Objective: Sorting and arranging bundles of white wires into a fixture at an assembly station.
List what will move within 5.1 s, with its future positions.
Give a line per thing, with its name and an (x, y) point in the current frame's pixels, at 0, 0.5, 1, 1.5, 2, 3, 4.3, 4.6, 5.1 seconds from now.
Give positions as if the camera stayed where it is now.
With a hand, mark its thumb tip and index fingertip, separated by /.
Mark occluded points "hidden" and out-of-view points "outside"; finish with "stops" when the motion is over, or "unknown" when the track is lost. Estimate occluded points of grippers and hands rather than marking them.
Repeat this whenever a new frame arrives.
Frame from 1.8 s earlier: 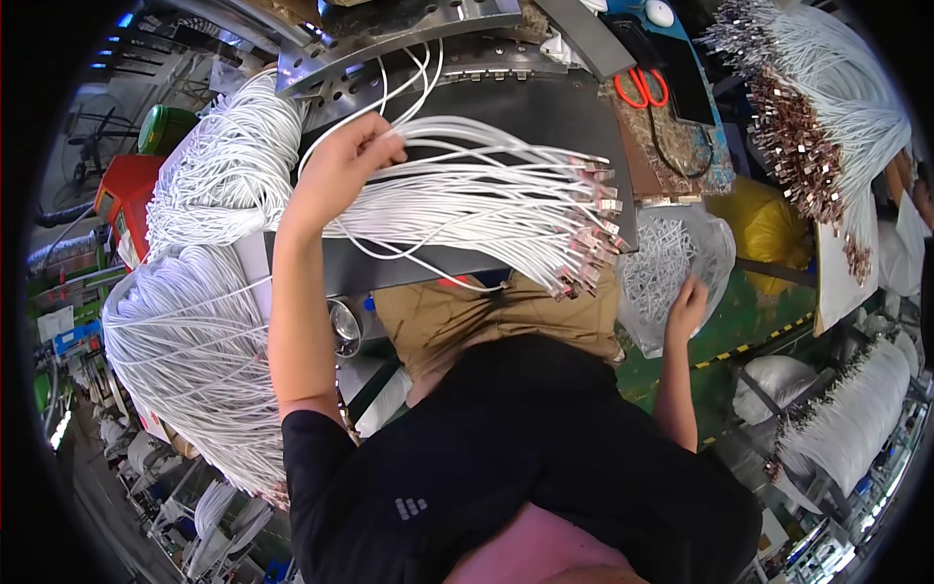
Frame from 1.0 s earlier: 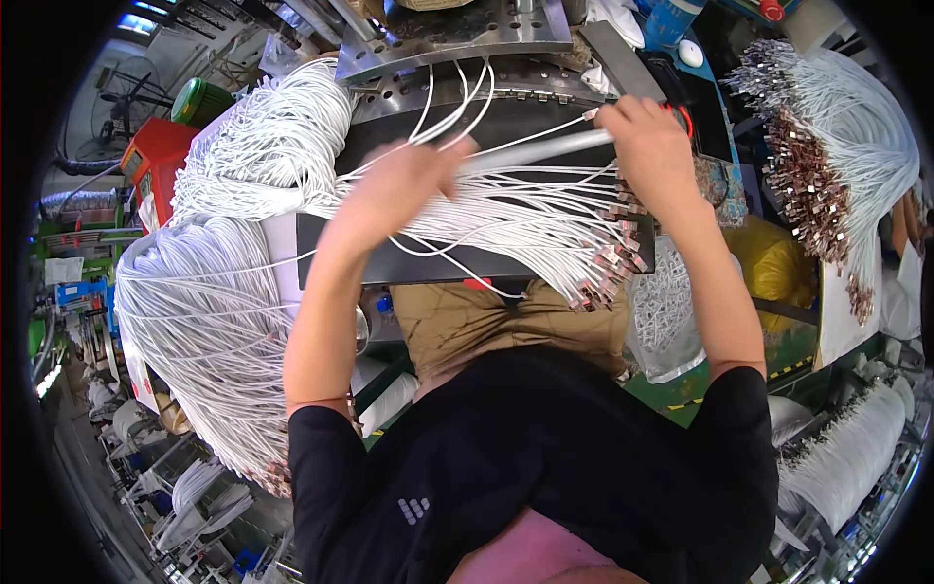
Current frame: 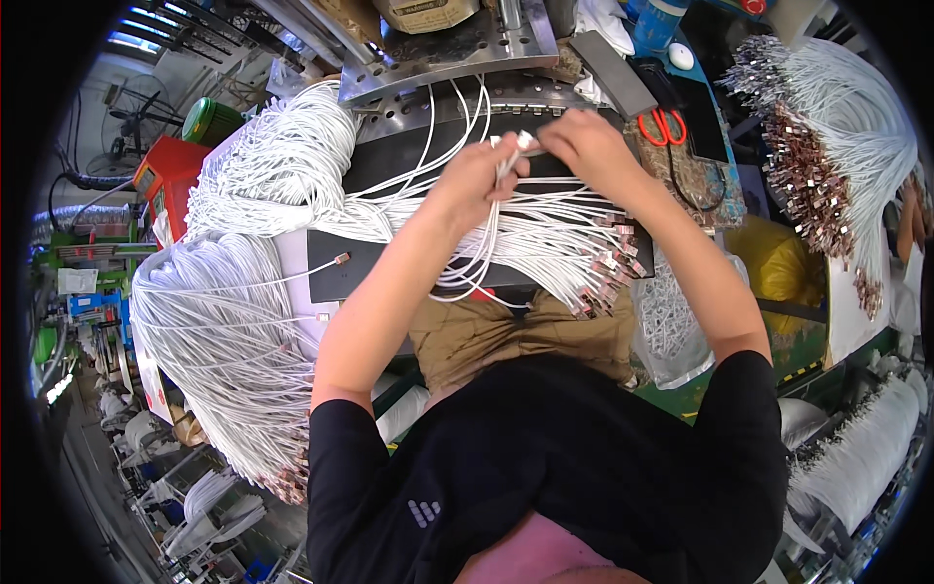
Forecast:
metal fixture bar: (528, 109) (526, 111) (527, 119) (534, 126) (545, 130) (547, 126) (549, 144) (549, 144) (542, 141)
small bunch of white cables: (496, 197) (507, 187) (512, 192) (513, 194) (516, 193) (519, 197) (538, 212) (538, 212) (533, 189)
small bunch of white cables: (460, 117) (460, 117) (460, 117) (460, 117) (460, 117) (460, 117) (454, 100) (187, 101) hidden
left hand: (510, 139)/(533, 151) (520, 136)/(527, 142) (544, 157)/(541, 162) (540, 160)/(537, 170) (530, 156)/(529, 168) (515, 145)/(521, 165) (482, 75)/(465, 84) (233, 97)/(237, 88) (551, 207)/(544, 197)
right hand: (539, 145)/(538, 134) (547, 126)/(544, 99) (554, 126)/(540, 119) (554, 142)/(544, 132) (553, 154)/(553, 140) (557, 147)/(559, 130) (493, 28)/(493, 17) (500, 30)/(502, 19) (590, 160)/(582, 143)

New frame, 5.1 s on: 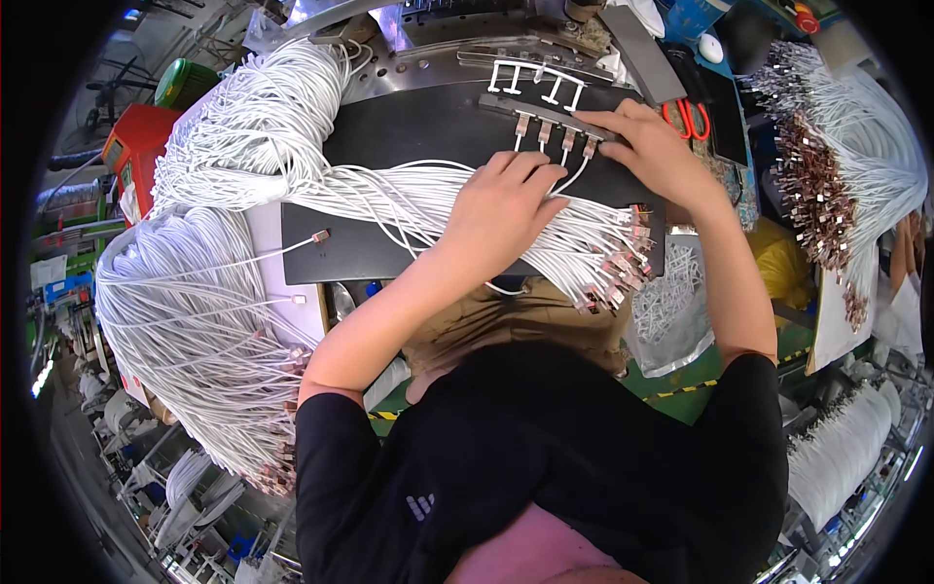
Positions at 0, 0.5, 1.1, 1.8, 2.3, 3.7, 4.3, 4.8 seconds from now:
small bunch of white cables: (537, 168) (486, 82) (478, 99) (474, 89) stops
white plastic molding runner: (536, 83) (536, 83) (536, 83) (536, 83) (536, 83) (536, 83) (652, 159) hidden
left hand: (564, 195)/(557, 183) (513, 60)/(499, 62) (456, 27)/outside (457, 27)/outside (415, 306)/(439, 313) (408, 290)/(427, 296) (456, 196)/(452, 157) (489, 169)/(469, 149)
right hand: (607, 146)/(599, 126) outside (469, 26)/outside (488, 23)/(498, 4) (740, 233)/(728, 246) (634, 290)/(638, 278) (678, 158)/(675, 150) (682, 246)/(705, 222)

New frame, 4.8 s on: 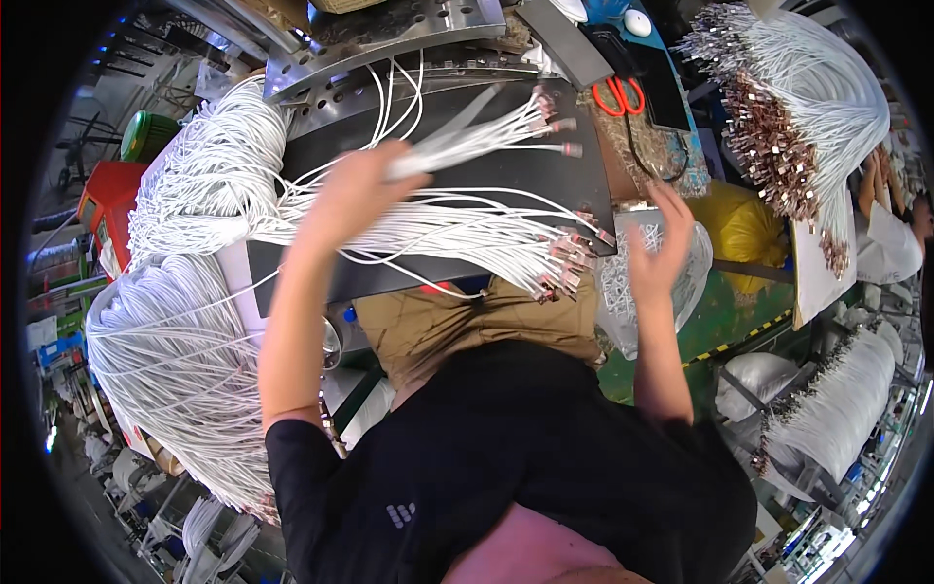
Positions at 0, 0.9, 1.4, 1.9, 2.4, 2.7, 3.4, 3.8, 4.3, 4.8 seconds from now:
metal fixture bar: (470, 69) (470, 69) (470, 69) (470, 69) (462, 75) (470, 98) (461, 98) (467, 98) (482, 106) (483, 105)
small bunch of white cables: (467, 142) (433, 154) (454, 130) (451, 181) (442, 159) (452, 170) (454, 170) (458, 171) stops
left hand: (426, 178)/(407, 163) (383, 164)/(386, 165) (421, 159)/(407, 157) (492, 154)/(499, 165) (448, 104)/(463, 118) (476, 133)/(480, 145) (481, 126)/(486, 140) (474, 147)/(471, 159) (461, 122)/(461, 141) (468, 133)/(471, 144)
right hand: (633, 219)/(651, 190) (480, 155)/(471, 123) (527, 110)/(530, 106) (488, 128)/(477, 117) (500, 84)/(484, 59) (506, 99)/(490, 91) (493, 112)/(475, 95) (502, 117)/(487, 102) (497, 126)/(492, 104) (496, 135)/(500, 112)

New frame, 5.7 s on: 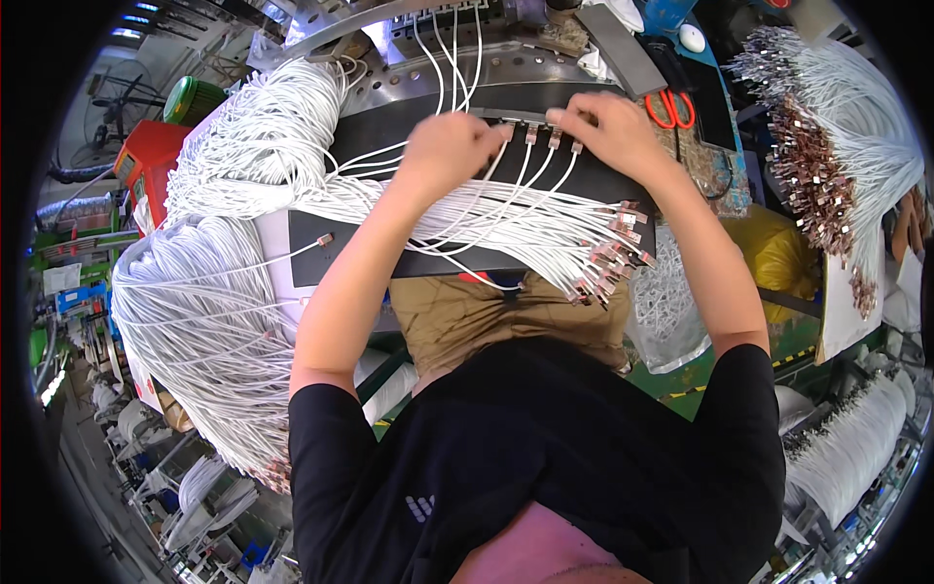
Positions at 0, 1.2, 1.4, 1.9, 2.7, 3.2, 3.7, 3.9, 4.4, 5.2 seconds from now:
small bunch of white cables: (522, 182) (518, 178) (516, 171) (427, 61) (444, 85) (444, 82) (455, 75) stops
left hand: (511, 145)/(497, 158) (501, 199)/(496, 188) (537, 201)/(527, 187) (476, 60)/(459, 69) (439, 38)/(430, 8) (430, 61)/(418, 36) (378, 292)/(388, 290) (363, 304)/(369, 294) (363, 285)/(375, 282) (498, 203)/(492, 154)
right hand: (557, 138)/(569, 130) (564, 90)/(560, 68) (583, 131)/(578, 119) outside (454, 42)/(462, 4) (493, 38)/(490, 21) (602, 303)/(608, 288) (577, 302)/(578, 279) (578, 294)/(577, 277) (549, 128)/(538, 116)

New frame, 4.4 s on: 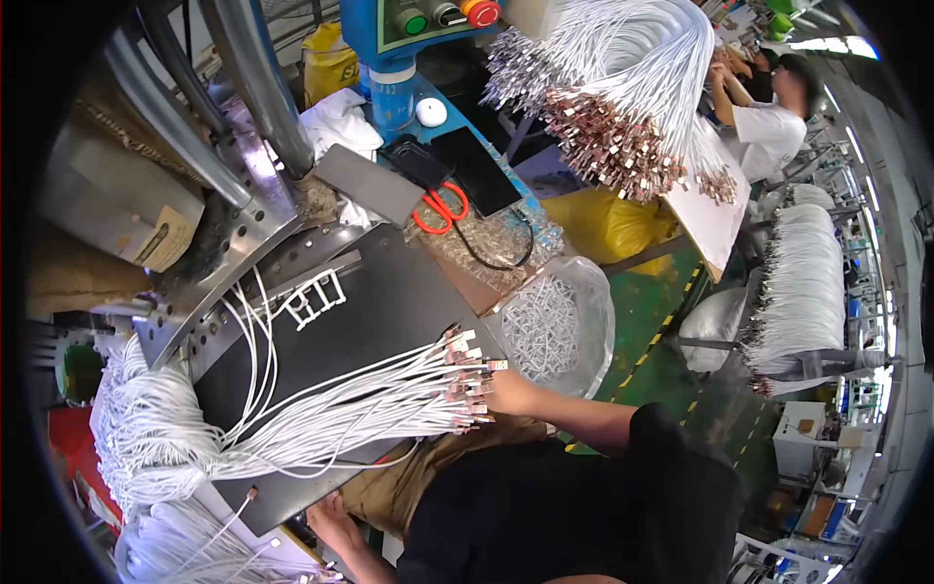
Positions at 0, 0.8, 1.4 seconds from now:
left hand: (305, 497)/(312, 488) (350, 393)/(320, 354) (294, 396)/(283, 396)
right hand: (472, 397)/(462, 383) (344, 310)/(331, 302) (506, 302)/(508, 271)

